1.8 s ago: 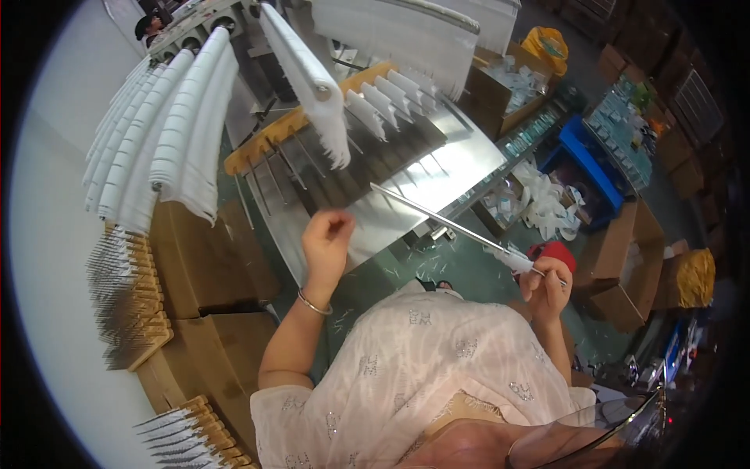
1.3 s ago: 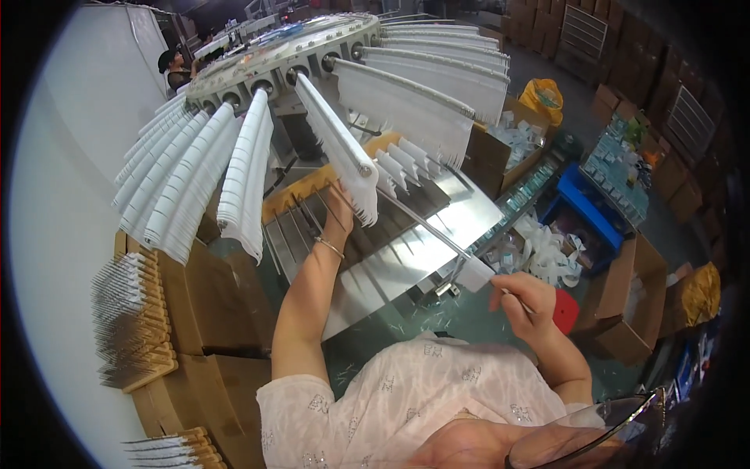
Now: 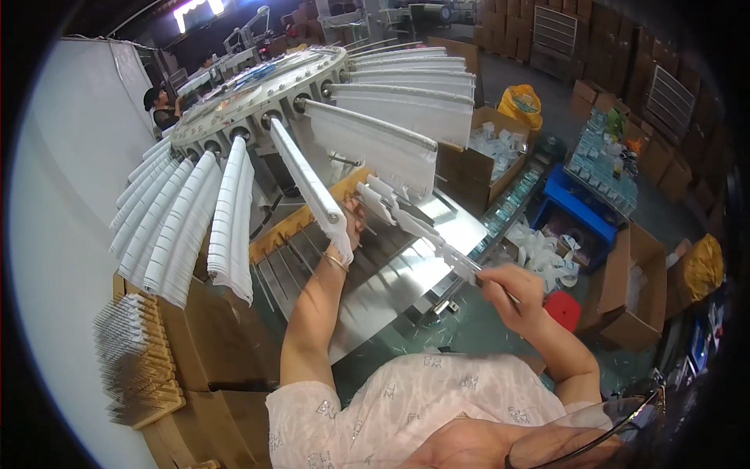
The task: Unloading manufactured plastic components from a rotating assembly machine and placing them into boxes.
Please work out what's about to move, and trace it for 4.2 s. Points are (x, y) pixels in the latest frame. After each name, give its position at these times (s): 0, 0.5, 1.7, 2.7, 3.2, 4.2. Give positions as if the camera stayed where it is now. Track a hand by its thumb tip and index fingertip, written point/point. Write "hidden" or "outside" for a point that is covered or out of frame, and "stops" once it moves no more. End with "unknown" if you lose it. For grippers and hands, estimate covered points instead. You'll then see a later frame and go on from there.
long metal transfer rod: (443, 246) (472, 257) (554, 173) (528, 133) (502, 105) (439, 48)
bunch of white plastic floss picks: (436, 244) (473, 267) (553, 177) (527, 140) (504, 109) (440, 56)
left hand: (352, 195)/(360, 199) (398, 233)/(408, 232) (556, 191)/(557, 190) (482, 128)/(481, 122) (460, 114)/(461, 111) (398, 58)/(395, 48)
right hand: (492, 283)/(487, 274) (550, 293)/(547, 282) (588, 204)/(586, 201) (567, 129)/(563, 130) (532, 96)/(532, 98) (474, 43)/(468, 44)

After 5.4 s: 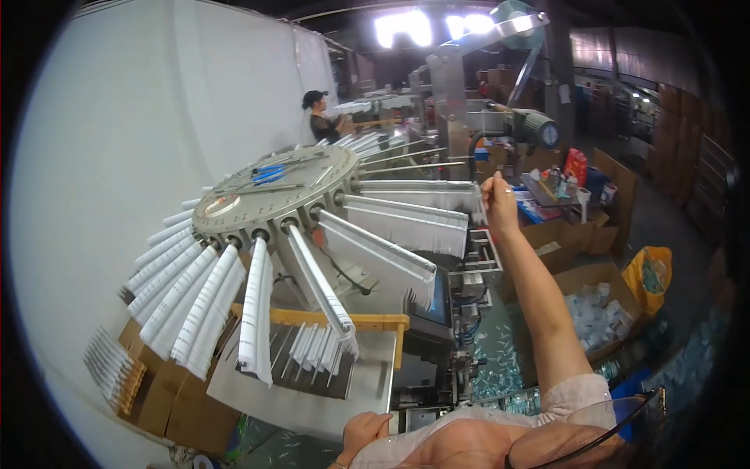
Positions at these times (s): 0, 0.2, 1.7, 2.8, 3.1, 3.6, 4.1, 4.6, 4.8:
long metal transfer rod: (428, 188) (431, 187) (475, 407) (282, 419) (296, 436) (306, 412) (317, 406) (359, 460) outside
bunch of white plastic floss picks: hidden hidden hidden (332, 357) (291, 414) (301, 400) (311, 398) (353, 465) outside
left hand: (389, 422)/(392, 418) (389, 426)/(392, 421) (476, 414)/(492, 400) (319, 329)/(327, 342) (325, 360)/(338, 356) (344, 348)/(355, 343) (353, 353)/(361, 333) (322, 406)/(330, 398) (344, 434)/(346, 426)
right hand: (502, 172)/(489, 188) (501, 175)/(488, 189) (425, 468)/(429, 459) (284, 456)/(278, 451) outside/(289, 468) (308, 450)/(302, 444) (318, 449)/(315, 443) outside outside

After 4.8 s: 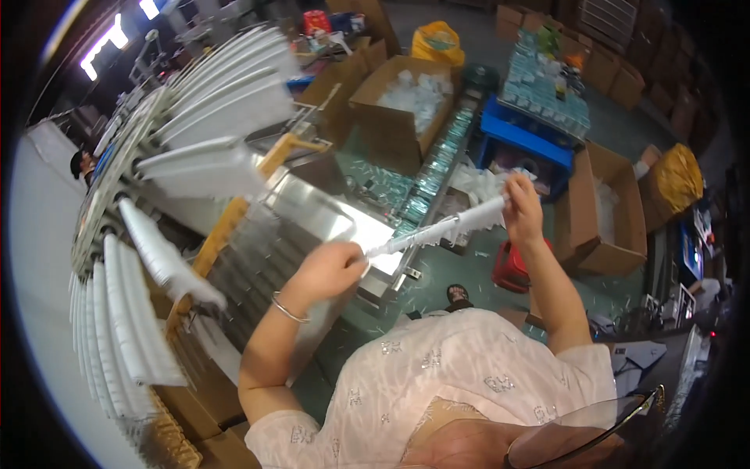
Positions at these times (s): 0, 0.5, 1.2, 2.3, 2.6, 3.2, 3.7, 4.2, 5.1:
long metal transfer rod: (436, 226) (411, 117) (422, 102) (364, 61) (377, 48) (367, 49) (353, 57) (345, 57) (292, 34)
bunch of white plastic floss picks: (439, 230) (402, 121) (429, 105) (365, 76) (369, 65) (362, 66) (351, 67) (344, 70) (292, 45)
left hand: (365, 269)/(357, 264) (419, 168)/(428, 172) (391, 92)/(391, 83) (312, 85)/(311, 82) (339, 54)/(338, 47) (315, 59)/(312, 54) (308, 85)/(303, 79) (302, 82)/(296, 79) (249, 58)/(246, 49)
right hand: (516, 184)/(511, 181) (467, 151)/(470, 144) (477, 101)/(473, 99) (400, 37)/(396, 39) (399, 41)/(394, 42) (401, 38)/(396, 38) (387, 30)/(383, 33) (379, 30)/(375, 33) (336, 15)/(330, 19)

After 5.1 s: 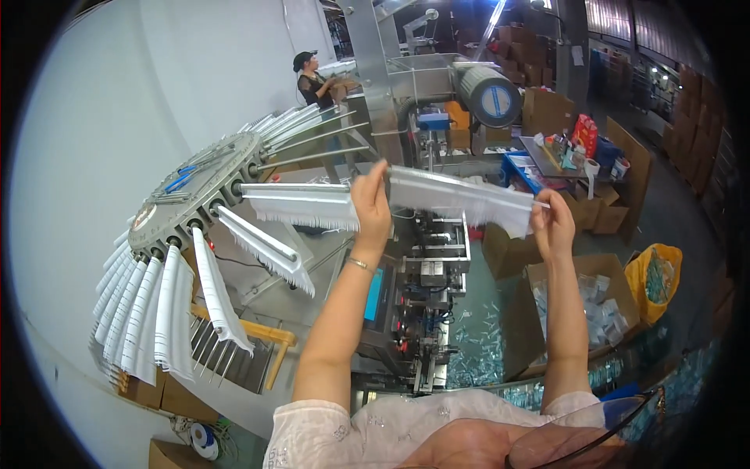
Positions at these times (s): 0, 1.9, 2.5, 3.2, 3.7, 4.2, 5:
long metal transfer rod: (466, 185) (342, 156) (350, 153) (351, 153) (363, 152) (480, 158) (439, 350)
bunch of white plastic floss picks: (461, 197) (320, 171) stops
small bunch of white plastic floss picks: hidden hidden hidden hidden (408, 163) (529, 186) (403, 375)
left hand: (381, 180)/(386, 165) (356, 347)/(358, 342) (359, 351)/(362, 348) (358, 357)/(360, 354) (356, 360)/(360, 356) (368, 355)/(370, 351) (389, 376)/(399, 351)
right hand: (557, 194)/(545, 195) (416, 128)/(403, 148) (428, 127)/(415, 145) (430, 127)/(417, 144) (443, 125)/(429, 142) (559, 166)/(550, 176) (409, 205)/(403, 199)

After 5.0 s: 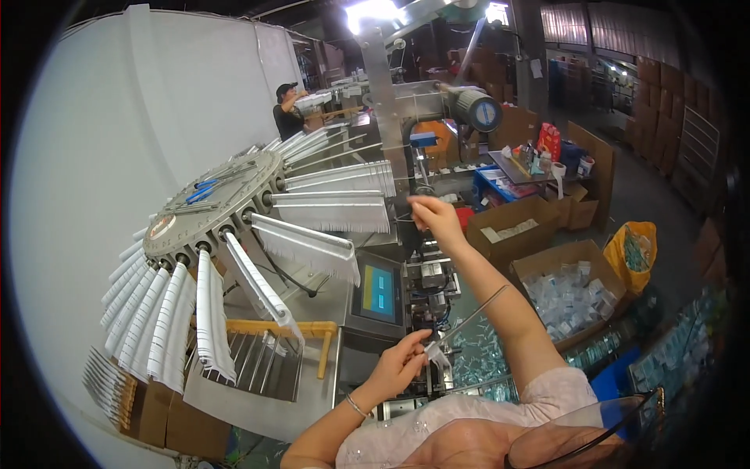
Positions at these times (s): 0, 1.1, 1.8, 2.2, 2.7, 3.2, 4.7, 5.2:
long metal transfer rod: (463, 322) (406, 291) (415, 316) (366, 382) (223, 422) (235, 448) (241, 373) (241, 373)
wooden rack with metal pins: (260, 327) (260, 327) (260, 327) (260, 327) (260, 327) (260, 327) (153, 385) (118, 355)
small bunch of white plastic floss picks: (436, 353) (388, 330) (422, 339) (391, 392) (328, 423) (260, 444) (239, 381) (239, 381)
left hand: (423, 356)/(427, 332) (385, 338)/(377, 316) (409, 343)/(404, 322) (374, 408)/(387, 376) (305, 331)/(315, 325) (270, 419)/(276, 408) (143, 346)/(141, 339) (167, 442)/(169, 439)
right hand: (417, 206)/(410, 203) (429, 250)/(428, 254) (444, 351)/(444, 341) (383, 441)/(383, 436) outside outside (254, 439)/(257, 432) (157, 372)/(161, 373)

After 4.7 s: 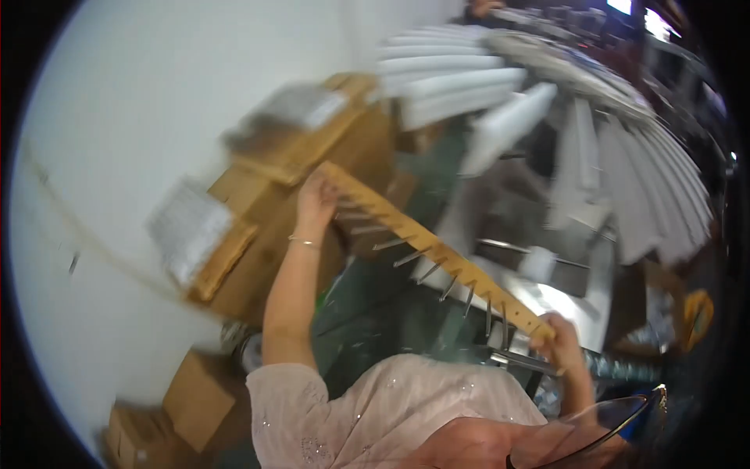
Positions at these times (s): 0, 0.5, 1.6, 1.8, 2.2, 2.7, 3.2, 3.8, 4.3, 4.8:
wooden rack with metal pins: (436, 249) (252, 189) (259, 172) (259, 172) hidden hidden hidden hidden hidden hidden
wooden rack with metal pins: hidden (225, 208) (236, 182) (240, 176) (288, 225) (436, 298) (599, 217) (575, 180) (561, 185) (566, 182)
left hand: (326, 183)/(325, 172) (281, 326)/(285, 320) (262, 283)/(265, 276) (206, 236)/(199, 221) (220, 221)/(210, 207) (280, 188)/(291, 194) (414, 194)/(423, 201) (463, 183)/(466, 185) (472, 179)/(472, 181) (488, 181)/(490, 180)
right hand: (531, 337)/(537, 328) (301, 223)/(306, 226) (278, 222)/(278, 222) (288, 231)/(291, 224) (348, 296)/(351, 283) (490, 356)/(484, 343) (639, 257)/(636, 257) (652, 223)/(645, 216) (648, 235)/(640, 228) (645, 243)/(637, 237)

